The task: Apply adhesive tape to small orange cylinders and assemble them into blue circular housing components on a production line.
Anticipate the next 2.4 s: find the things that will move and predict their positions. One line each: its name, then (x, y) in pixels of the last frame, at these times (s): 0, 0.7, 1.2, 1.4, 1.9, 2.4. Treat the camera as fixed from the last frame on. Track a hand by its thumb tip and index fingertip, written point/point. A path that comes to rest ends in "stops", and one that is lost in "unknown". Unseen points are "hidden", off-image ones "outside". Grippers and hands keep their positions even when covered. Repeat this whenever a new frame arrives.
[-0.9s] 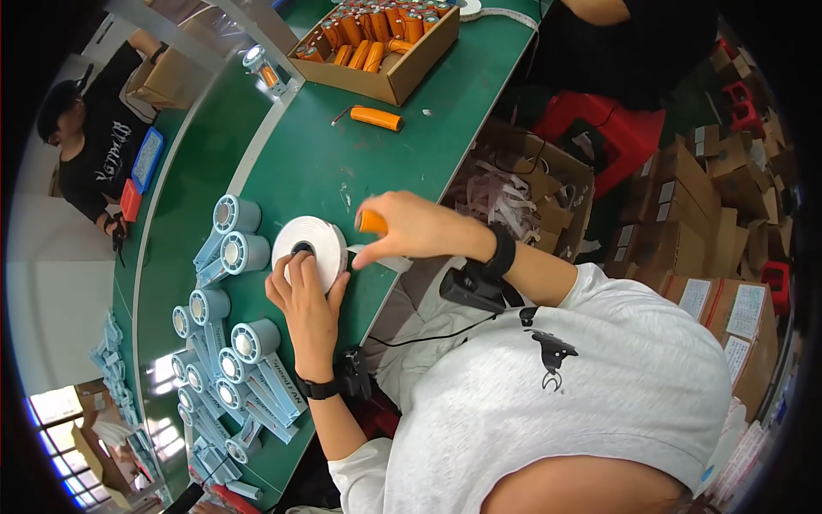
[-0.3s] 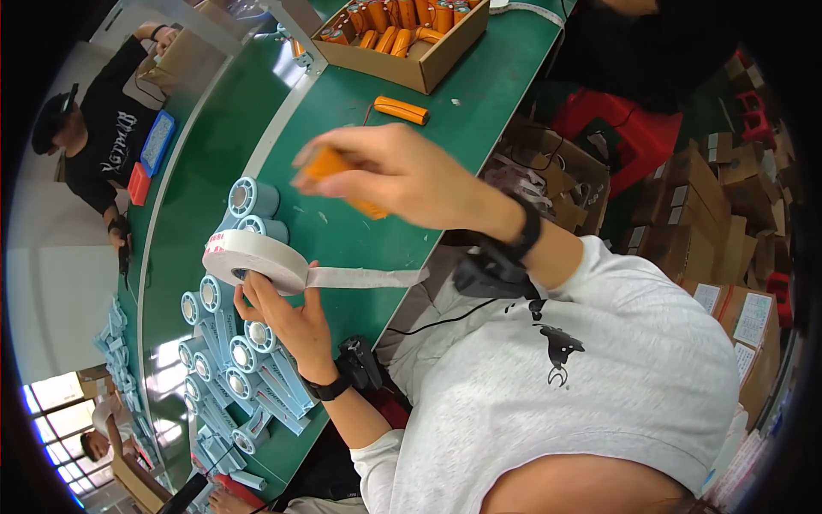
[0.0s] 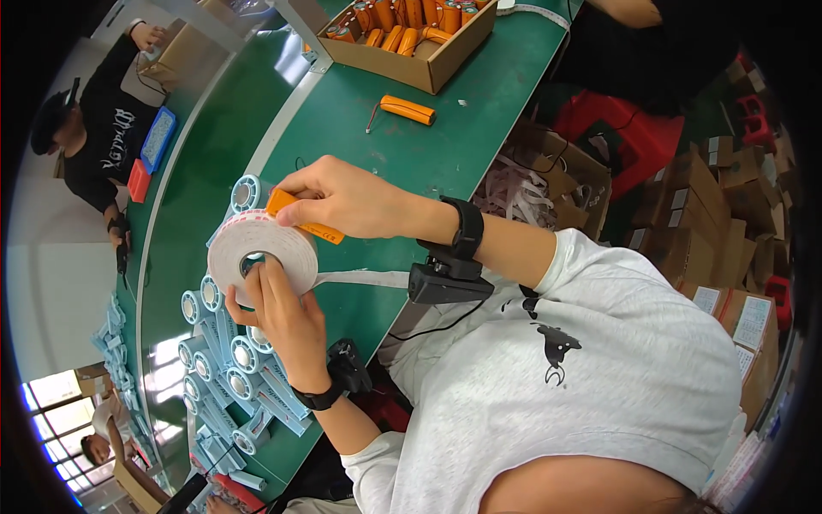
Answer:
white adhesive tape roll: (262, 257) (287, 258) (352, 223) (346, 289) (267, 251) (310, 236)
orange cylindrical battery: (306, 217) (296, 184) (275, 195) (286, 216) (330, 104) (356, 237)
left hand: (298, 293)/(274, 258) (343, 265)/(303, 254) (366, 210)/(339, 196) (306, 273)/(297, 261) (337, 240)/(279, 224) (263, 348)/(270, 305)
right hand: (280, 223)/(271, 215) (276, 170)/(267, 170) (263, 196)/(231, 192) (297, 222)/(262, 213) (349, 104)/(346, 29) (368, 246)/(343, 220)

